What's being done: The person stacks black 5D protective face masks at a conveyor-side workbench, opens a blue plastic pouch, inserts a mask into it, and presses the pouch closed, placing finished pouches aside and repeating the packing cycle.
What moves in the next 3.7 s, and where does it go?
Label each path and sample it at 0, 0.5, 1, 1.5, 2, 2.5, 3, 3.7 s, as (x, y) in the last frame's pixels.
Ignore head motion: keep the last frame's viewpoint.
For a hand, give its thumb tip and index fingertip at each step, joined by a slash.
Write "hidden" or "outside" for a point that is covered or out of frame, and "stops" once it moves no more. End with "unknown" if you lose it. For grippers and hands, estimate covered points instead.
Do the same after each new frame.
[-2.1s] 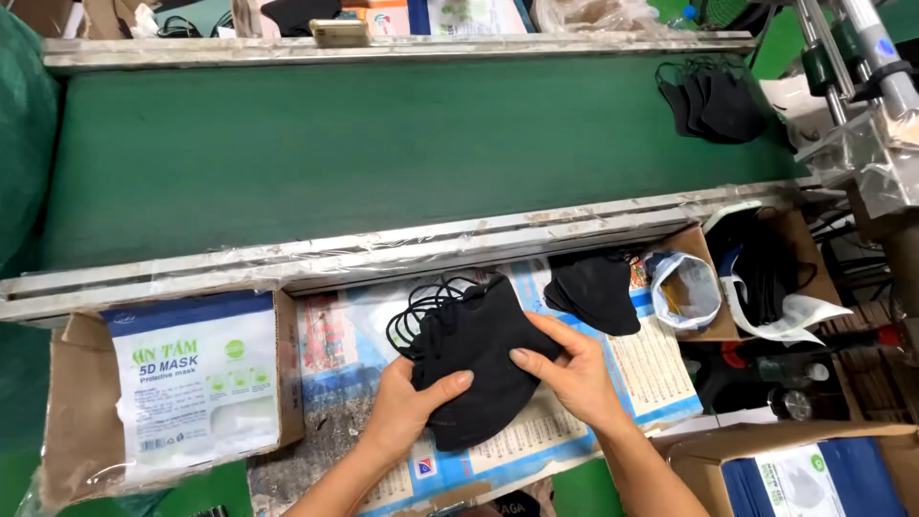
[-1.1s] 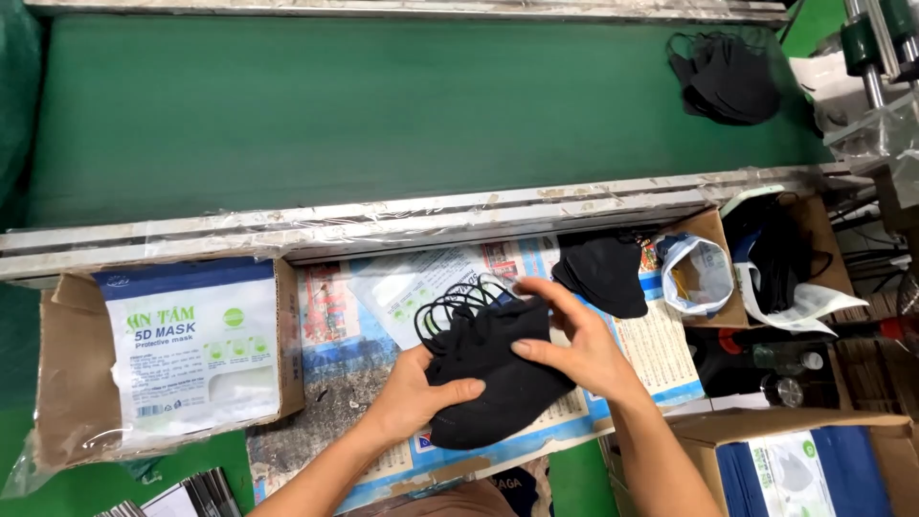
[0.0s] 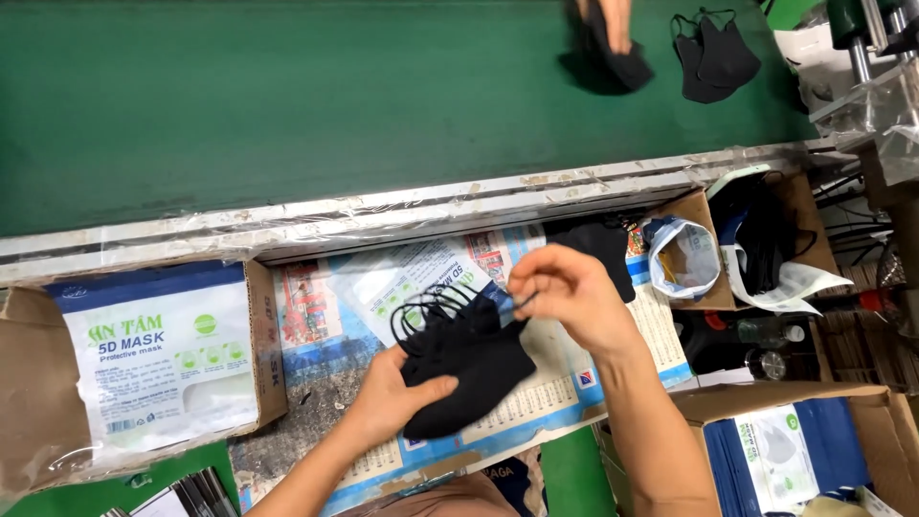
stack of black face masks: (467, 371) (427, 308) (430, 303) (431, 304) (466, 340) stops
left hand: (453, 385)/(450, 355) (401, 326)/(391, 307) (398, 326)/(393, 311) (405, 330)/(400, 313) (445, 367)/(445, 344) (451, 378)/(450, 356) (453, 378)/(453, 347) (453, 369)/(450, 341)
right hand: (526, 302)/(522, 274) (516, 454)/(524, 447) (529, 438)/(529, 428) (535, 439)/(535, 431) (543, 354)/(564, 291) (536, 359)/(552, 308) (536, 357)/(548, 314) (532, 351)/(540, 303)

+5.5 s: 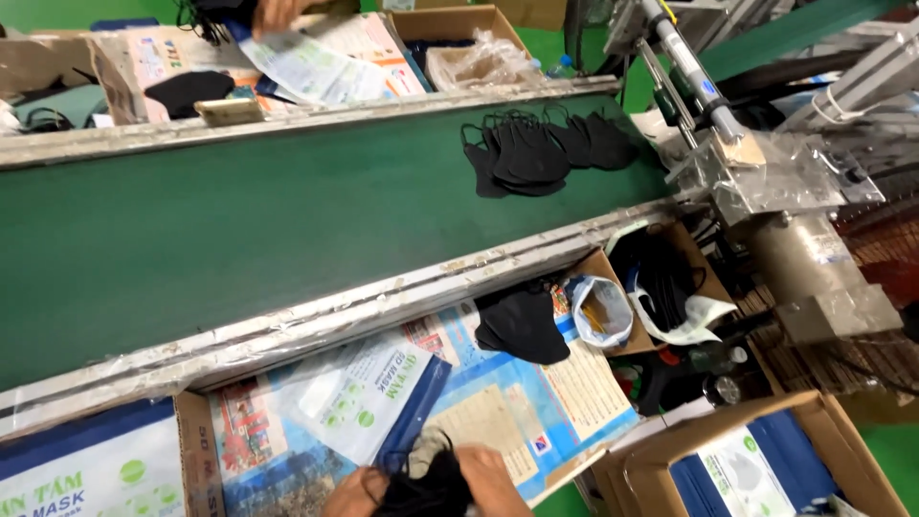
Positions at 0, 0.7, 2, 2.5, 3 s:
stack of black face masks: (425, 488) (470, 468) (484, 401) (457, 431) (455, 491)
blue and white plastic mask pouch: (366, 398) (366, 398) (369, 380) (397, 388) (400, 436)
left hand: (385, 501)/(395, 485) (345, 448)/(434, 490) (403, 421)/(400, 415) (394, 418)/(391, 417) (461, 496)/(451, 459)
right hand: (463, 490)/(460, 463) (498, 488)/(472, 447) (464, 420)/(462, 401) (444, 453)/(445, 438) (451, 462)/(447, 456)

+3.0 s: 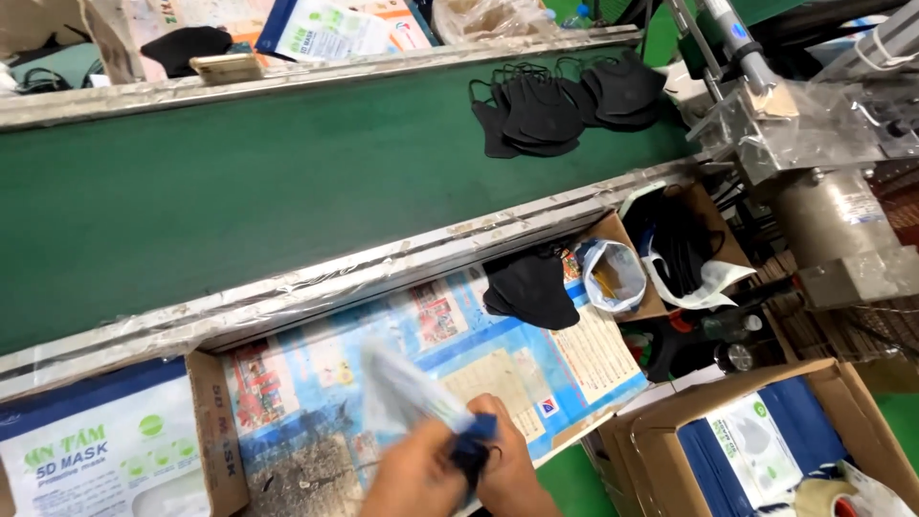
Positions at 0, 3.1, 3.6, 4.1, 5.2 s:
stack of black face masks: (528, 115) (528, 115) (528, 115) (390, 194) (424, 449)
left hand: (479, 463)/(470, 427) outside unknown

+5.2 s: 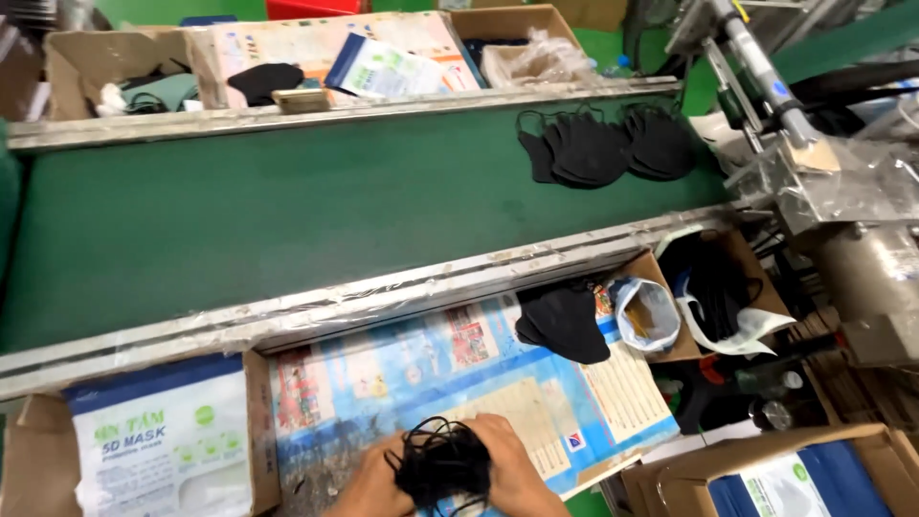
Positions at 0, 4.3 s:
left hand: (432, 478)/(435, 442) (374, 96)/(371, 103)

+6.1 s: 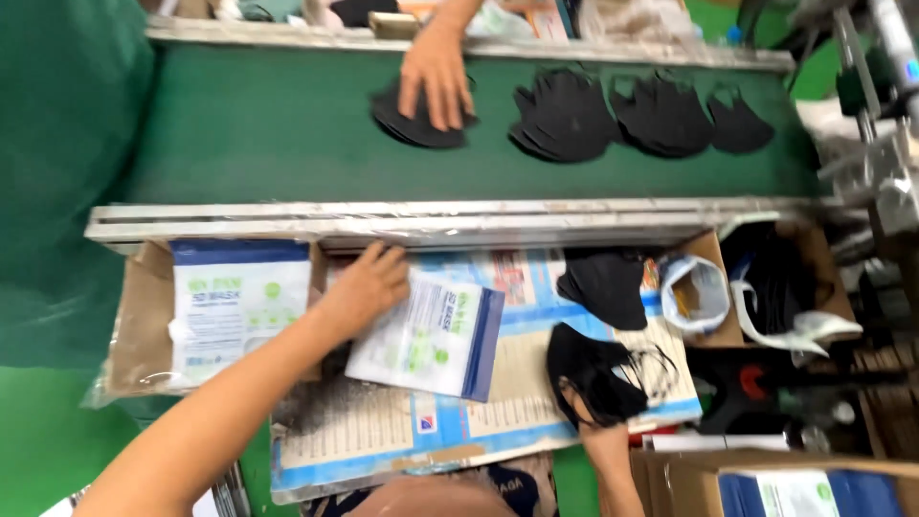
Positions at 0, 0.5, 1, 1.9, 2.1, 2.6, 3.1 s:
stack of black face masks: (593, 376) (555, 374) (562, 385) (535, 369) (524, 380) (555, 392) (521, 494)
blue and white plastic mask pouch: (428, 337) (426, 351) (431, 346) (451, 338) (454, 324) (469, 332) (481, 413)
left hand: (387, 301)/(398, 292) (480, 389)/(472, 376) (471, 384)/(470, 374) (476, 376)/(478, 365) (470, 346)/(467, 343) (501, 395)/(495, 387) (514, 472)/(510, 444)
right hand: (587, 412)/(570, 391) (530, 390)/(538, 386) (535, 396)/(541, 393) (509, 386)/(513, 365) (502, 396)/(509, 382) (518, 396)/(524, 369) (520, 456)/(513, 432)

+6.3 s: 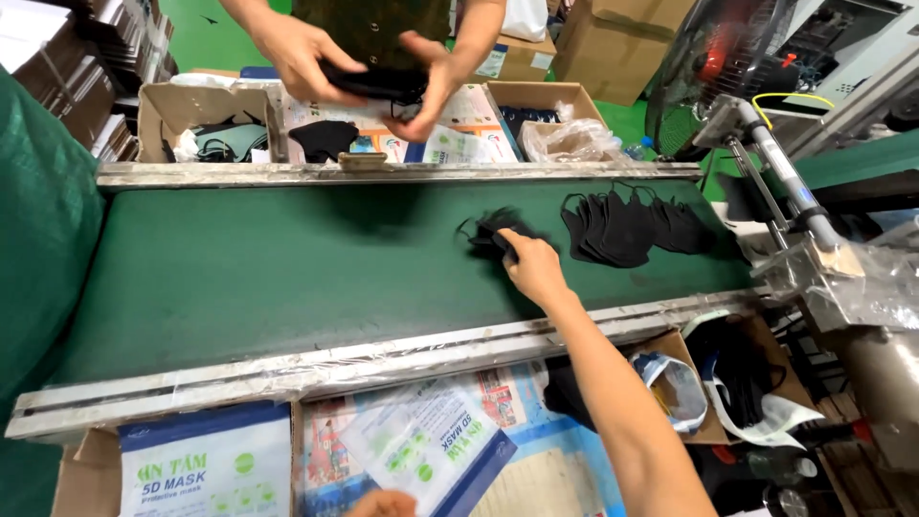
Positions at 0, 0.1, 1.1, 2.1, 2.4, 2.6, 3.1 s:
stack of black face masks: (505, 237) (478, 292) outside (557, 500) (556, 506) (557, 512) (544, 513)
blue and white plastic mask pouch: (434, 448) (434, 448) (434, 448) (418, 468) (415, 464) (410, 459) (425, 451)
left hand: (401, 512)/(405, 502) (402, 486)/(383, 439) outside outside/(455, 493) outside/(455, 512) (453, 506)/(453, 500) (449, 500)/(456, 483)
right hand: (508, 255)/(501, 230) (500, 294)/(495, 265) outside (535, 496)/(526, 477) (525, 507)/(519, 487) (518, 512)/(517, 490) (504, 511)/(499, 490)

